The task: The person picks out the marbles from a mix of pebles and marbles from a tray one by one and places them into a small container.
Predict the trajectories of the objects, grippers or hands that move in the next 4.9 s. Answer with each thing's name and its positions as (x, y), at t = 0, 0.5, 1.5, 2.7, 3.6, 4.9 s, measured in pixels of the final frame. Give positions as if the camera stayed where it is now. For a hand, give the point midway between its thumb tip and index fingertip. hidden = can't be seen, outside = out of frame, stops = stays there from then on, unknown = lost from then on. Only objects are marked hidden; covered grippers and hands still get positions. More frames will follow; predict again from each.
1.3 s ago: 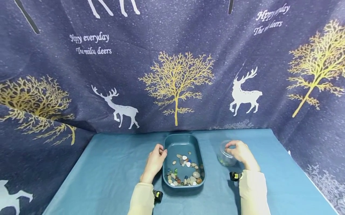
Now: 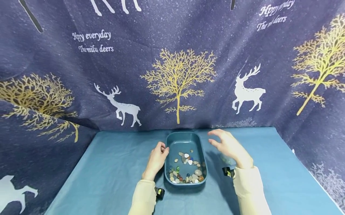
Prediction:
blue glass marble: (192, 159) (192, 159) (191, 159) (193, 140) (221, 136) (227, 148)
right hand: (208, 138) (190, 152) (192, 161) (193, 141) (222, 137) (228, 149)

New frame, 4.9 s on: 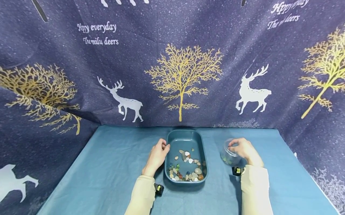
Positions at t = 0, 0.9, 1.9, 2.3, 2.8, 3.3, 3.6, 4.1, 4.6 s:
clear greenish glass marble: (201, 162) (201, 162) hidden hidden (194, 161) (190, 155) (190, 147) (203, 136) (218, 134)
right hand: (230, 149) (232, 137) (193, 153) (193, 164) (197, 167) (190, 160) (190, 150) (203, 138) (218, 136)

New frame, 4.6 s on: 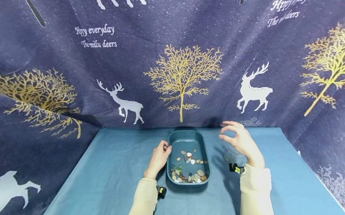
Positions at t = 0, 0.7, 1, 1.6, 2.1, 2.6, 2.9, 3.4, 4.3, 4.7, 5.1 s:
clear greenish glass marble: (220, 134) (233, 137) (237, 140) (232, 146) (232, 148) hidden hidden hidden hidden hidden hidden
right hand: (220, 136) (234, 139) (237, 141) (232, 146) (232, 149) (235, 144) (232, 137) (196, 142) (177, 166) (172, 162) (174, 163)

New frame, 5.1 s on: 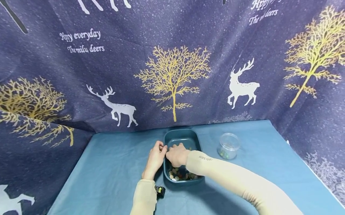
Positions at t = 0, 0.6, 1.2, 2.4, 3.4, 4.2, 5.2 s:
clear teal glass marble: (170, 163) (174, 151) (189, 140) (217, 137) (223, 141) (227, 144) hidden
right hand: (170, 162) (177, 157) (188, 144) (217, 139) (223, 142) (227, 145) (220, 134)

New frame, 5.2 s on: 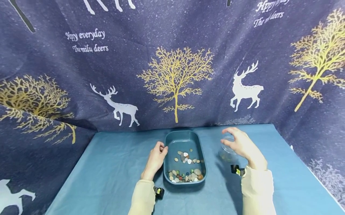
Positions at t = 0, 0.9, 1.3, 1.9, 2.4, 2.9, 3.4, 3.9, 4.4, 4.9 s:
green glass marble: (188, 174) (188, 174) (188, 172) (188, 171) (186, 168) (183, 159) (190, 144) (201, 138) (216, 134) (229, 137)
right hand: (222, 137) (189, 157) (189, 174) (189, 172) (188, 172) (183, 162) (190, 147) (201, 140) (216, 135) (229, 139)

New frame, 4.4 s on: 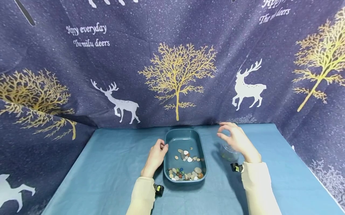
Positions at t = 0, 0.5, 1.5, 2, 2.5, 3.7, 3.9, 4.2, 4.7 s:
green glass marble: (218, 133) (230, 136) (230, 144) (230, 145) hidden hidden hidden hidden hidden
right hand: (218, 134) (231, 138) (230, 146) (230, 145) (231, 141) (198, 145) (191, 152) (182, 162) (183, 171)

